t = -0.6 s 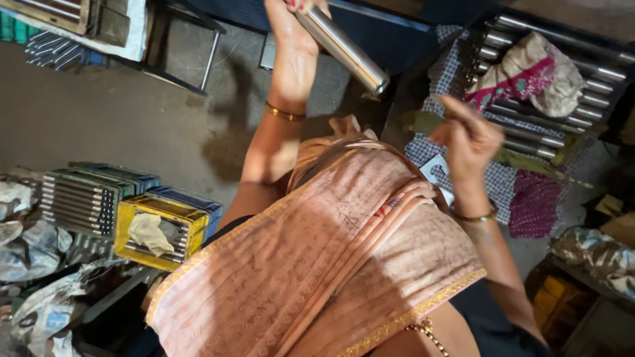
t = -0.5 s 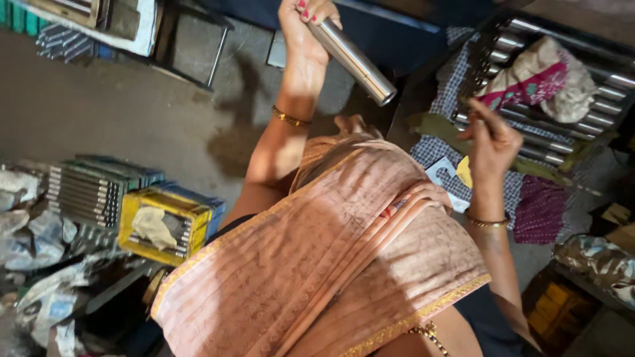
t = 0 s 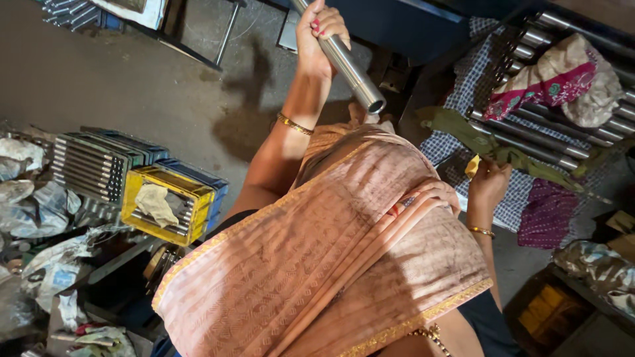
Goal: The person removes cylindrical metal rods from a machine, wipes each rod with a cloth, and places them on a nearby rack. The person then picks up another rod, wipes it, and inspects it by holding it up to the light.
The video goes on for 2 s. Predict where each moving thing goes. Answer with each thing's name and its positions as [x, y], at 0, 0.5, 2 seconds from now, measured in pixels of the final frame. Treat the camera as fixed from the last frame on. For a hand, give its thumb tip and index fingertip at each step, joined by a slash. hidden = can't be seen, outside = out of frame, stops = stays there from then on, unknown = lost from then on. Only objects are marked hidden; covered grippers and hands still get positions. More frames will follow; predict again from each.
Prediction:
shiny hollow steel rod: [337, 52] [331, 64] [325, 86]
left hand: outside/[312, 23] [316, 21]/[308, 45] [299, 54]/[304, 68]
right hand: [482, 162]/[485, 159] [476, 174]/[478, 170] [473, 157]/[477, 160]

